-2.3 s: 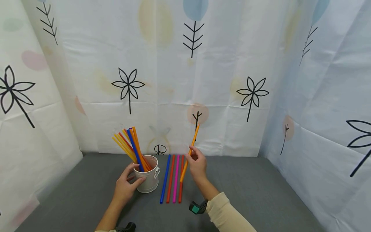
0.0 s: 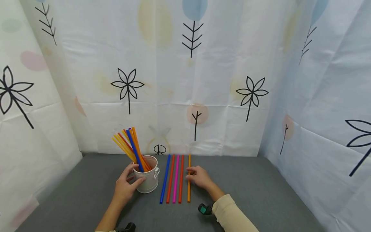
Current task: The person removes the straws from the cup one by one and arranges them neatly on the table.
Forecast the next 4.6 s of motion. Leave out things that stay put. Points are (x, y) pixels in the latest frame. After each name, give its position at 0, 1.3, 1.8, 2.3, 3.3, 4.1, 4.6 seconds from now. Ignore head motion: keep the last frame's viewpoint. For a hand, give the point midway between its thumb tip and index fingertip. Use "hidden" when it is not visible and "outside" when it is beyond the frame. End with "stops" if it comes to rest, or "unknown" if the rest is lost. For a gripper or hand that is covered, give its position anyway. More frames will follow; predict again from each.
right hand: (185, 175) (185, 181) (185, 180) (185, 181) (187, 175) (176, 161) (163, 159)

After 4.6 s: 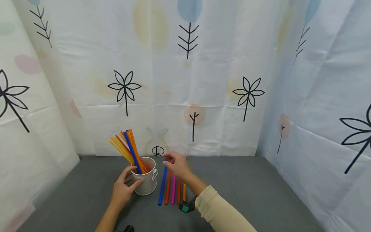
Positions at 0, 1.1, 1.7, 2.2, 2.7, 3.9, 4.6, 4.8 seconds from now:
orange straw: (137, 155) (137, 155) (139, 154) (144, 154) (147, 153) (171, 134) (184, 145) (187, 149)
right hand: (161, 160) (141, 165) (135, 165) (139, 163) (142, 162) (166, 135) (181, 142) (183, 146)

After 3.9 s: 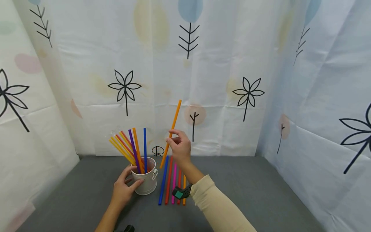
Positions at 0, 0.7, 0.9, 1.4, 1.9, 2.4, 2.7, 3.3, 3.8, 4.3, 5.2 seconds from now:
orange straw: (171, 134) (185, 145) (187, 149) (190, 159) (193, 171) (192, 179) stops
right hand: (166, 135) (181, 142) (184, 146) (187, 156) (189, 168) (189, 176) (190, 176) (189, 178) (188, 178) (189, 180) (189, 177)

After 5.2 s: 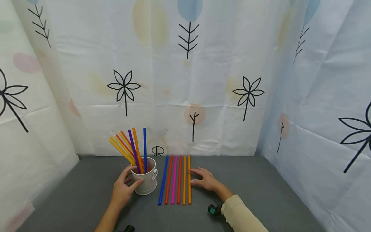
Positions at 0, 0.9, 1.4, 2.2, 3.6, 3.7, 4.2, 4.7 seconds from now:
blue straw: (145, 153) (145, 153) (145, 153) (145, 153) (147, 152) (147, 151) (153, 143) (158, 139)
right hand: (189, 177) (184, 160) (171, 153) (148, 161) (142, 161) (142, 160) (147, 151) (153, 141)

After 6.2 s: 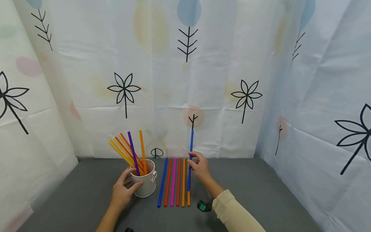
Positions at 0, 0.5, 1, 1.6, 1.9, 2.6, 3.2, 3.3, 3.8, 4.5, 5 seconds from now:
blue straw: (190, 160) (197, 172) (197, 179) (193, 181) (192, 181) (192, 180) (192, 180) (192, 180) (193, 175) stops
right hand: (187, 158) (194, 166) (193, 175) (190, 178) (190, 178) (190, 179) (190, 179) (190, 179) (193, 177) (181, 167) (165, 164)

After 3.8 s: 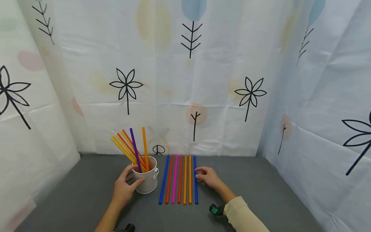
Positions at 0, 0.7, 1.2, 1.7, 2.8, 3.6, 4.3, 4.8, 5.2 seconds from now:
orange straw: (146, 152) (146, 152) (146, 152) (146, 152) (146, 152) (152, 146) (163, 137) (174, 139) (184, 147)
right hand: (195, 175) (183, 165) (167, 162) (156, 158) (142, 159) (147, 156) (158, 140) (170, 140) (181, 146)

